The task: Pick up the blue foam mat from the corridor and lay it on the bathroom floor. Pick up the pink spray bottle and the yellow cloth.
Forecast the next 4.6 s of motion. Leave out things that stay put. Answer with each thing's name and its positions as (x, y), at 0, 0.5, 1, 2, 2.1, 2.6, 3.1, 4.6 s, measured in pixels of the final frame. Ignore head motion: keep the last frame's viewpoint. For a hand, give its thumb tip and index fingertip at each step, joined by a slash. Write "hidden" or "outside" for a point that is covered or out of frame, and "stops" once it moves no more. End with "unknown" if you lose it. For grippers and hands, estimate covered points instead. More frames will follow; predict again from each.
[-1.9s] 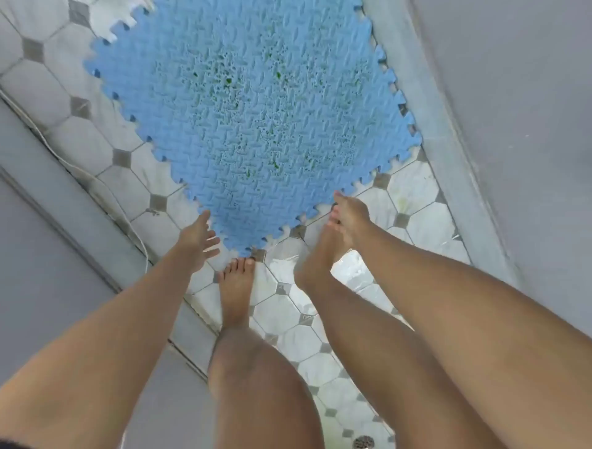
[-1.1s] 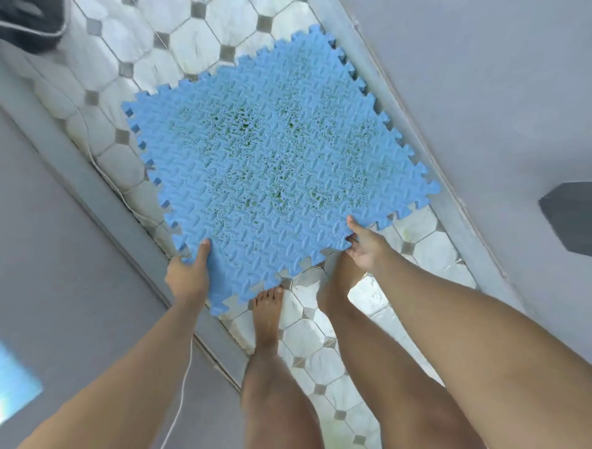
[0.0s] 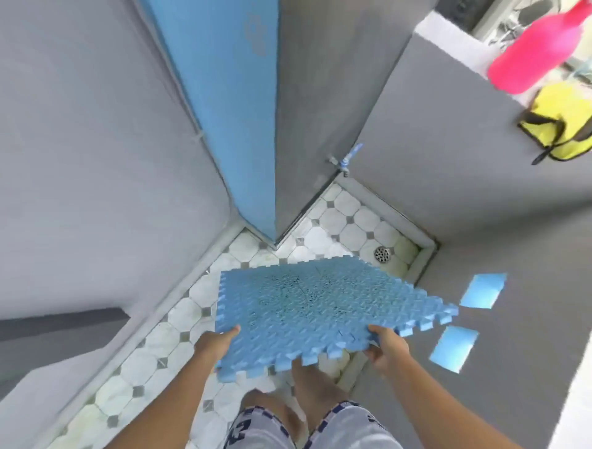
blue foam mat: (314, 305) (362, 286) (367, 248) (357, 247) (355, 249) (346, 259) stops
pink spray bottle: (536, 51) (536, 51) (536, 51) (536, 51) (536, 51) (536, 51) (536, 51) (281, 269)
yellow cloth with black trim: (561, 120) (561, 120) (561, 120) (561, 120) (561, 120) (561, 120) (561, 120) (371, 265)
left hand: (242, 327)/(220, 346) (298, 268)/(291, 271) (319, 219)/(308, 220) (320, 229)/(312, 233) (325, 231)/(315, 236) (431, 169)/(428, 165) outside (318, 251)/(311, 249)
right hand: (366, 332)/(368, 333) (403, 298)/(413, 307) (392, 260)/(400, 273) (384, 278)/(377, 281) (384, 283)/(380, 286) (495, 209)/(497, 206) (535, 109)/(576, 81) (375, 263)/(375, 257)

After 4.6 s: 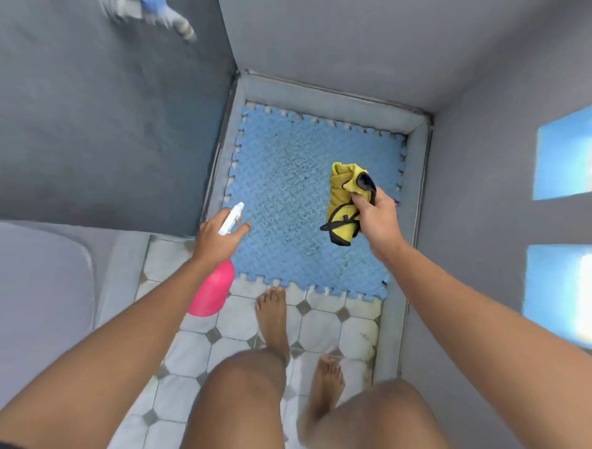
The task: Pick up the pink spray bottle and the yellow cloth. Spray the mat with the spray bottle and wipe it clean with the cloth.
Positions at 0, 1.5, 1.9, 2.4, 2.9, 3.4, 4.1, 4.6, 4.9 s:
pink spray bottle: (214, 276) (211, 297) (203, 302) (197, 304) (199, 303) (205, 293) (238, 283) stops
yellow cloth with black trim: (348, 202) (291, 192) (258, 184) (247, 257) (245, 265) (253, 266) (345, 189) stops
left hand: (250, 224)/(239, 226) (237, 253)/(229, 261) (234, 260)/(222, 266) (218, 258)/(218, 255) (215, 257)/(213, 254) (230, 249)/(227, 249) (279, 252)/(263, 253) (278, 248)/(262, 255) (282, 255)/(272, 258)
right hand: (354, 197)/(349, 185) (288, 190)/(288, 191) (255, 184)/(252, 181) (250, 275)/(236, 265) (250, 278)/(235, 269) (259, 277)/(247, 269) (339, 189)/(346, 198) (335, 186)/(342, 192) (336, 185)/(342, 190)

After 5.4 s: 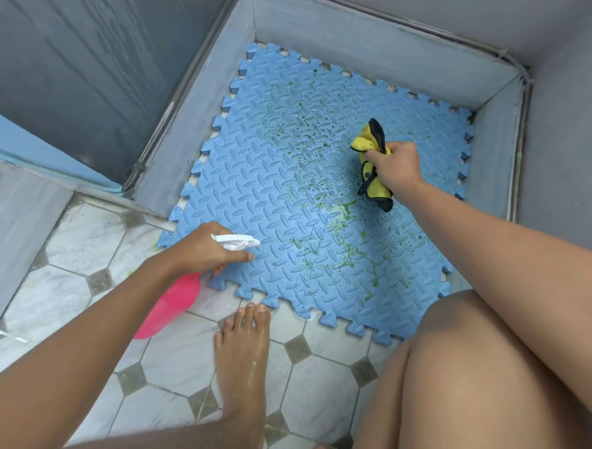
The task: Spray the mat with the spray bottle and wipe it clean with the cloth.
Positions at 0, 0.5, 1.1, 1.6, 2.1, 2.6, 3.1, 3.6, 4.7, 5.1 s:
pink spray bottle: (176, 298) (169, 302) (167, 300) (163, 292) (219, 244) (246, 243) (241, 245) (236, 240) (246, 243) (245, 243)
yellow cloth with black trim: (372, 165) (318, 184) (283, 244) (288, 247) (376, 143) (446, 175) (332, 227) (438, 206) (415, 290) (434, 223)
left hand: (253, 257)/(228, 258) (249, 268)/(225, 265) (236, 241)/(221, 243) (238, 228)/(230, 236) (307, 219)/(284, 218) (334, 224)/(302, 215) (328, 215)/(297, 209) (334, 252)/(300, 234) (336, 224)/(306, 223) (334, 223)/(303, 223)
right hand: (367, 154)/(374, 164) (314, 183)/(323, 188) (290, 253)/(271, 239) (290, 257)/(275, 244) (383, 139)/(376, 131) (456, 162)/(457, 153) (338, 239)/(327, 221) (435, 198)/(441, 194) (404, 298)/(416, 286) (435, 221)/(441, 217)

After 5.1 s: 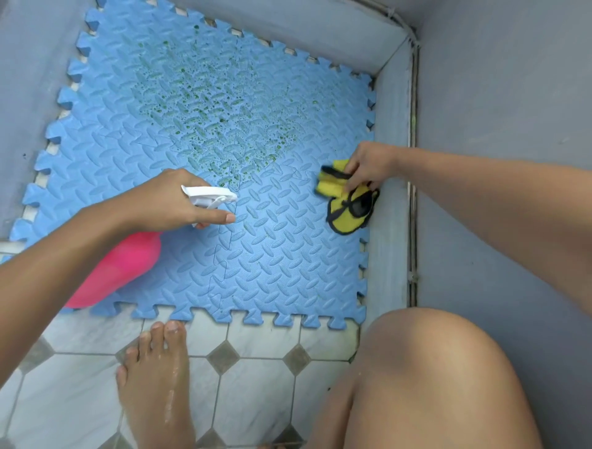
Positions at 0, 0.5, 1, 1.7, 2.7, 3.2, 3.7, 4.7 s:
pink spray bottle: (120, 259) (119, 260) (110, 258) (111, 257) (113, 267) (108, 273) (116, 276) (124, 264)
yellow cloth with black trim: (347, 197) (268, 294) (286, 256) (341, 177) (334, 170) stops
left hand: (234, 216)/(202, 219) (231, 214)/(200, 217) (224, 204)/(201, 208) (221, 190)/(190, 195) (191, 170)/(163, 184) (181, 169)/(154, 188) (205, 188)/(170, 199) (220, 183)/(180, 190)
right hand: (347, 196)/(353, 190) (264, 277)/(263, 278) (286, 246)/(282, 243) (320, 159)/(338, 158) (327, 179)/(332, 163) stops

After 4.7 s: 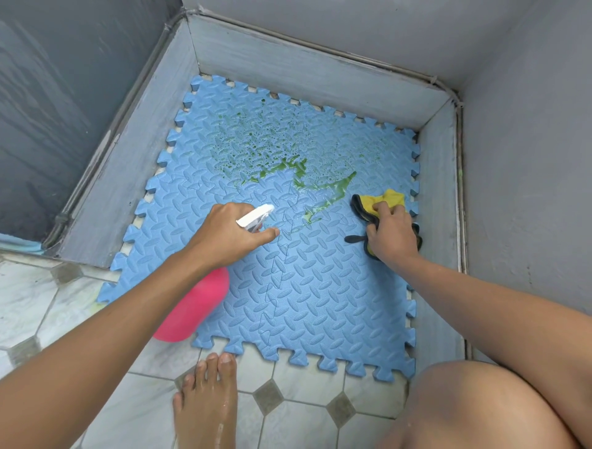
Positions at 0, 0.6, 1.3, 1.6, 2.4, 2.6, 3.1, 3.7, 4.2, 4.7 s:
pink spray bottle: (197, 296) (193, 288) (175, 297) (192, 299) (199, 237) (202, 221) (214, 198) (223, 192) (224, 200) (219, 199)
yellow cloth with black trim: (381, 218) (279, 252) (286, 198) (301, 230) (298, 215) (289, 213) (286, 213) (304, 213) (386, 138) (363, 144)
left hand: (279, 229)/(245, 234) (255, 203)/(229, 219) (214, 210)/(202, 218) (261, 216)/(238, 233) (272, 175)/(243, 185) (282, 173)/(254, 176) (285, 156)/(260, 160) (298, 162)/(275, 161) (296, 155)/(271, 155) (289, 146)/(267, 149)
right hand: (374, 225)/(378, 208) (280, 262)/(270, 248) (281, 208)/(274, 191) (303, 245)/(292, 226) (301, 225)/(290, 209) (288, 219)/(278, 203) (288, 219)/(277, 201) (307, 220)/(297, 200) (389, 138)/(384, 132) (356, 151)/(358, 143)

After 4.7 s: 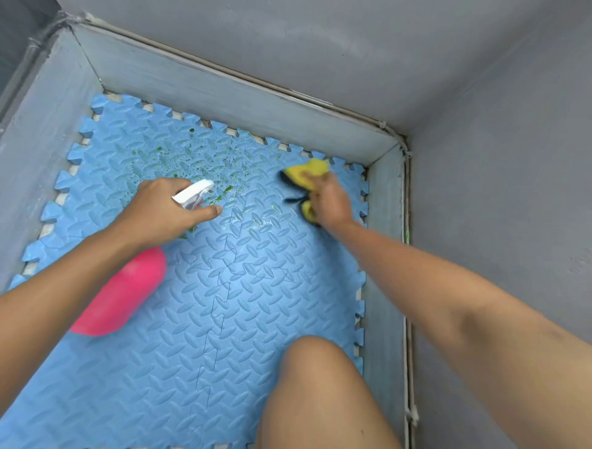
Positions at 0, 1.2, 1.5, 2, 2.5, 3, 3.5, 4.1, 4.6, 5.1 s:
pink spray bottle: (126, 285) (90, 314) (57, 318) (65, 321) (38, 355) (43, 370) (48, 368) (88, 323) (114, 288) (112, 279)
yellow cloth with black trim: (310, 187) (270, 212) stops
left hand: (220, 206)/(193, 209) (167, 209)/(139, 230) (123, 201)/(96, 228) (134, 209)/(98, 229) (123, 240)/(88, 262) (138, 257)/(101, 274) (127, 246)/(103, 269) (180, 228)/(148, 240) (186, 190)/(161, 209) (181, 179)/(145, 196)
right hand: (303, 195)/(305, 184) (268, 224)/(257, 198) (267, 221)/(255, 197) stops

